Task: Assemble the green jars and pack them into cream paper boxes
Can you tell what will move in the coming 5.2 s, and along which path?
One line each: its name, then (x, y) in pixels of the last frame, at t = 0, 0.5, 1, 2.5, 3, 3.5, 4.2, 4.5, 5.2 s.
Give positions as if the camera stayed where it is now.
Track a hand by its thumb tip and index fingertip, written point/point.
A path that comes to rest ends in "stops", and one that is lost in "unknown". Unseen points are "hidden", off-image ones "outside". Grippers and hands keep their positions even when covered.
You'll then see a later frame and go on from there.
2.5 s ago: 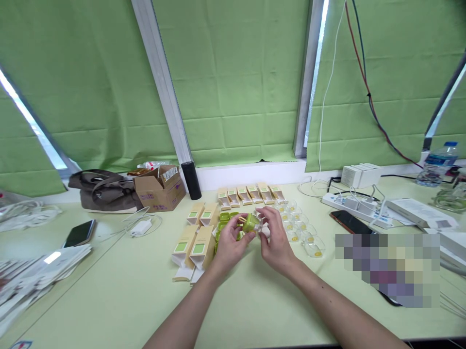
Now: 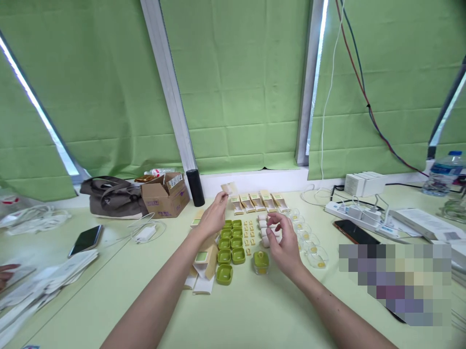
cream paper box: (230, 191) (271, 211) (267, 217) (242, 217) (252, 224) (257, 226) stops
left hand: (221, 212)/(232, 197) (243, 250)/(260, 241) (251, 233)/(248, 209) (244, 233)/(239, 219) (247, 228)/(242, 218) (253, 241)/(250, 220) (256, 239)/(254, 227) (257, 239)/(255, 228) (255, 244)/(256, 226)
right hand: (269, 229)/(268, 216) (273, 212)/(270, 213) (267, 228)/(271, 209) (269, 253)/(267, 235) (268, 246)/(259, 226) (272, 238)/(264, 224) (269, 241)/(262, 224) (265, 239)/(261, 225) (264, 238)/(263, 225)

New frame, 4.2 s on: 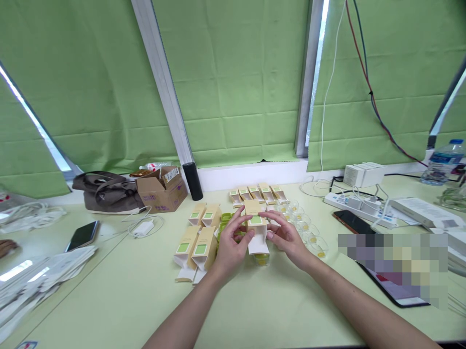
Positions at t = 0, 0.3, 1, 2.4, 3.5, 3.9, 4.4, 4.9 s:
cream paper box: (256, 218) (256, 219) (257, 220) (253, 217) (255, 215) (254, 213) (245, 212) (242, 214)
left hand: (255, 230)/(253, 219) (255, 231)/(254, 220) (254, 236)/(254, 218) (249, 230)/(248, 217) (255, 231)/(252, 221) (255, 232)/(252, 217) (248, 227)/(241, 209) (242, 219)/(233, 209)
right hand: (268, 233)/(261, 216) (263, 231)/(260, 217) (263, 229)/(261, 217) (263, 237)/(259, 218) (264, 232)/(261, 219) (264, 234)/(260, 218) (265, 249)/(263, 218) (268, 236)/(261, 233)

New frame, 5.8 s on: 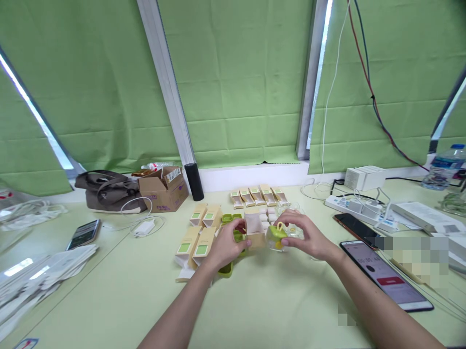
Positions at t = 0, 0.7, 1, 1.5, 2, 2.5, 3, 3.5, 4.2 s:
assembled clear jar with green lid: (277, 236) (275, 227) (271, 229) (266, 232) (266, 235) (262, 245) (260, 249) stops
cream paper box: (255, 236) (263, 256) stops
left hand: (250, 243)/(250, 225) (257, 240)/(252, 230) (259, 239)/(263, 241) (253, 240)/(257, 228) (246, 246)/(256, 225) (247, 246)/(255, 222) (248, 247)/(256, 222) (247, 246)/(256, 222) (255, 243)/(256, 223)
right hand: (278, 240)/(276, 232) (278, 230)/(276, 224) (276, 234)/(271, 222) (271, 237)/(267, 226) (270, 241)/(263, 227) (268, 247)/(265, 249) (265, 243)/(263, 250) (264, 239)/(261, 241) (272, 235)/(271, 225)

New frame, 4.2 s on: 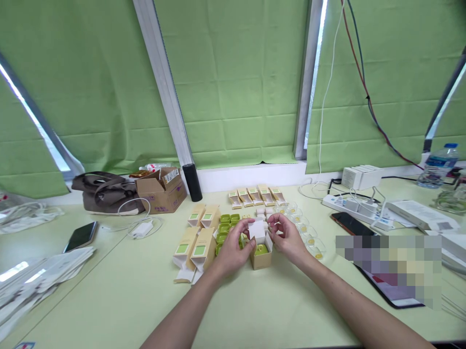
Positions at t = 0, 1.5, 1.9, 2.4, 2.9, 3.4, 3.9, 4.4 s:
left hand: (253, 242)/(254, 223) (252, 245)/(254, 240) (250, 247)/(254, 244) (253, 254)/(254, 253) (252, 256)/(255, 258) (255, 255)/(254, 260) (242, 246)/(245, 252) (241, 245)/(250, 243)
right hand: (270, 235)/(269, 225) (268, 245)/(264, 234) (269, 245)/(268, 246) (269, 250)/(268, 253) (270, 253)/(271, 258) (269, 257)/(271, 262) (280, 246)/(271, 240) (279, 248)/(273, 240)

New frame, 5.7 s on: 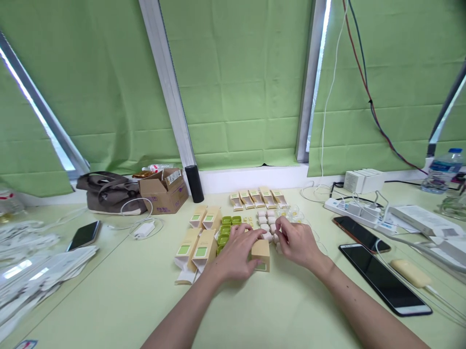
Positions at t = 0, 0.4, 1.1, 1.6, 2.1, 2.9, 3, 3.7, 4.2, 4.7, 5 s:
cream paper box: (261, 255) (251, 232) (220, 197) stops
green square jar lid: hidden (224, 268) (224, 268) (224, 268) (224, 268) (224, 268) (224, 268) (239, 249) (249, 230) (258, 237) (259, 232)
left hand: (259, 262)/(267, 235) (249, 234)/(256, 213) (223, 199)/(226, 191) (223, 205)/(226, 201) unknown
right hand: (282, 233)/(278, 231) (279, 232)/(277, 231) (274, 237)/(269, 232) (273, 240)/(267, 235) (269, 248)/(263, 244) (259, 271)/(263, 275) (259, 272)/(262, 276) (260, 269)/(262, 276) (268, 239)/(263, 229) (269, 240)/(259, 233) (261, 240)/(260, 234)

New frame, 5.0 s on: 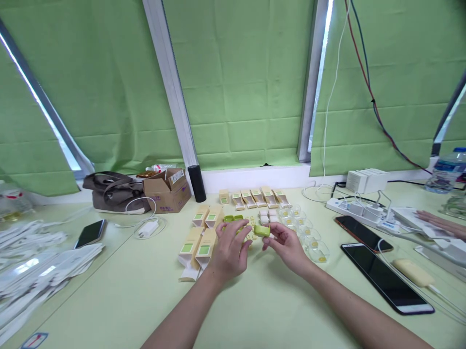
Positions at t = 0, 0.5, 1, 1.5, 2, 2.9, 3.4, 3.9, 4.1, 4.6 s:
green square jar lid: (261, 231) (260, 232) (257, 228) (261, 234) (258, 234) (242, 225) (245, 227) (252, 232) (254, 233) (258, 238)
small yellow ring clip: hidden hidden hidden hidden hidden hidden (262, 241) (265, 229) (270, 228) (265, 236)
left hand: (246, 240)/(252, 230) (253, 238)/(254, 226) (255, 237)/(250, 228) (254, 235)/(253, 250) (257, 242)/(255, 222) (244, 233)/(240, 216) (247, 235)/(244, 218) (250, 241)/(249, 221) (252, 242)/(252, 227) (257, 247)/(258, 230)
right hand: (263, 238)/(263, 232) (262, 244)/(257, 238) (259, 246)/(264, 226) (262, 245)/(265, 228) (262, 242)/(263, 225) (262, 255)/(251, 257) (261, 240)/(262, 240) (270, 229)/(267, 228) (268, 232)/(269, 228) (269, 239)/(262, 238)

